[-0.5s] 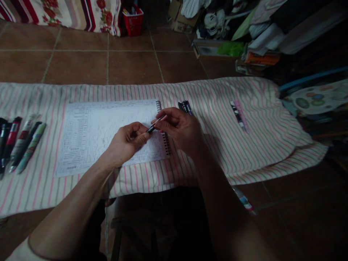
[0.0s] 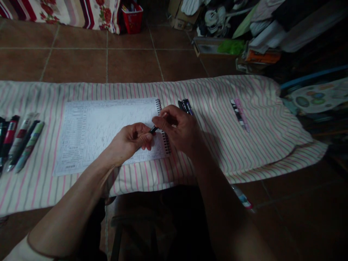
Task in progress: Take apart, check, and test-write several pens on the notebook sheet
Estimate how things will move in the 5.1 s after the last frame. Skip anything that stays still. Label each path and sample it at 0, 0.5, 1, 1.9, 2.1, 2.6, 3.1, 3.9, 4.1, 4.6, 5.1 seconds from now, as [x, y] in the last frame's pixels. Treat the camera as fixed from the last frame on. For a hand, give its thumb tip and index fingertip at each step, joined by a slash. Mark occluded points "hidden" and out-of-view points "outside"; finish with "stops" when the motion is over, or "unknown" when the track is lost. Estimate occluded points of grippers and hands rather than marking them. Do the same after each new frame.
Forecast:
black pen with rose-gold top: [152, 130] [151, 133] [149, 134] [147, 132] [148, 135] [146, 134] [148, 137] stops
right hand: [152, 120]/[160, 123] [153, 110]/[157, 120] [156, 114]/[153, 117] [158, 107]/[153, 107] [155, 108]/[155, 113] [155, 101]/[151, 106] [149, 109]/[154, 117] [149, 110]/[152, 115] [150, 109]/[151, 115] [156, 112]/[149, 109] [147, 112]/[149, 117]

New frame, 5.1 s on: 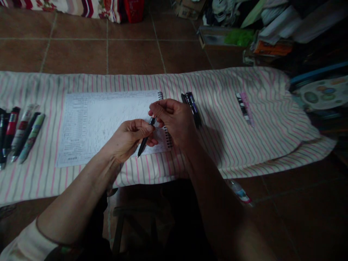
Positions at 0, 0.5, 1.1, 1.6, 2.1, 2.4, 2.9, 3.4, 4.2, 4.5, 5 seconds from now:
black pen with rose-gold top: [149, 130] [149, 129] [148, 128] [148, 128] [146, 127] [140, 124] [142, 109] [140, 98] [155, 88] [143, 91] [129, 94]
left hand: [159, 129]/[153, 132] [158, 127]/[153, 132] [158, 125]/[153, 129] [158, 124]/[151, 129] [151, 121]/[152, 124] [146, 117]/[149, 120] [141, 114]/[144, 123] [137, 109]/[139, 113] [129, 119]/[132, 110] [130, 122]/[128, 109] [125, 120]/[121, 107]
right hand: [149, 103]/[151, 109] [156, 100]/[149, 102] [154, 99]/[149, 101] [152, 97]/[147, 102] [149, 96]/[142, 102] [141, 103]/[135, 108] [148, 91]/[142, 97] [129, 99]/[131, 106] [136, 79]/[144, 85] [126, 81]/[132, 88] [111, 86]/[117, 92]

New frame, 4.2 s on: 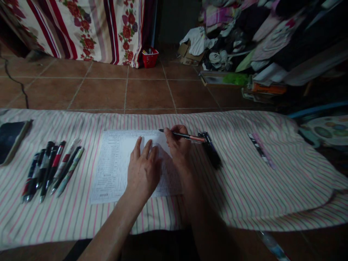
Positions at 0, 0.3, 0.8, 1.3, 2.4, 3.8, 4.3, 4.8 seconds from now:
black pen with rose-gold top: [182, 136] [171, 136] [157, 137] [151, 137] [159, 137] [240, 133] [231, 139] [221, 145]
left hand: [157, 158]/[158, 149] [156, 160]/[154, 148] [151, 158]/[148, 145] [148, 159]/[144, 146] [146, 157]/[145, 147] [153, 158]/[149, 150] [161, 159]/[161, 154] [163, 160]/[163, 153]
right hand: [166, 128]/[171, 131] [158, 129]/[160, 132] [145, 132]/[147, 134] [143, 132]/[142, 135] [148, 130]/[149, 130] [225, 140]/[225, 132] [225, 144]/[224, 139] [221, 153]/[219, 149]

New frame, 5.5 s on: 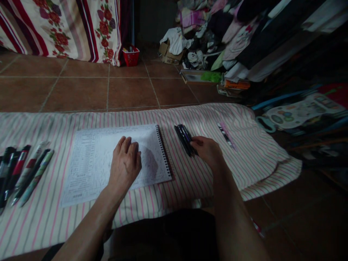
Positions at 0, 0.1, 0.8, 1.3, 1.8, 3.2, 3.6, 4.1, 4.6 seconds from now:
pale green patterned pen: [37, 178] [37, 178] [37, 178] [37, 178] [37, 178] [45, 177] [59, 165] [111, 154] [98, 142]
left hand: [138, 152]/[139, 146] [138, 153]/[139, 146] [138, 154]/[140, 148] [124, 155]/[129, 150] [77, 159]/[81, 152] [62, 160]/[62, 156] [72, 152]/[77, 138] [120, 151]/[125, 133] [95, 143]/[85, 127]
right hand: [192, 142]/[191, 140] [191, 142]/[191, 140] [172, 134]/[171, 129] [138, 147]/[135, 144] [137, 147]/[133, 146] [138, 147]/[134, 145] [138, 147]/[134, 145] [133, 147]/[131, 145] [140, 139]/[137, 138]

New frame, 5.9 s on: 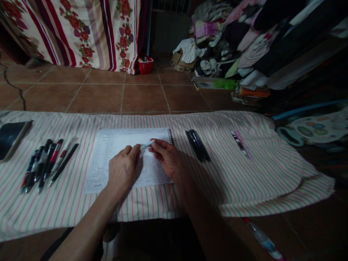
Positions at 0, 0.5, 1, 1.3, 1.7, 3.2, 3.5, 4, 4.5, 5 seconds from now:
left hand: [139, 153]/[141, 147] [140, 155]/[143, 149] [141, 155]/[144, 152] [138, 155]/[141, 151] [137, 157]/[140, 155] [138, 157]/[141, 156] [140, 158]/[142, 157] [140, 158]/[141, 157] [141, 159]/[141, 159] [142, 160]/[142, 160]
right hand: [151, 143]/[152, 141] [153, 142]/[155, 142] [153, 142]/[151, 139] [153, 140]/[153, 142] [152, 143]/[153, 145] [153, 142]/[152, 142] [153, 142]/[154, 147] stops

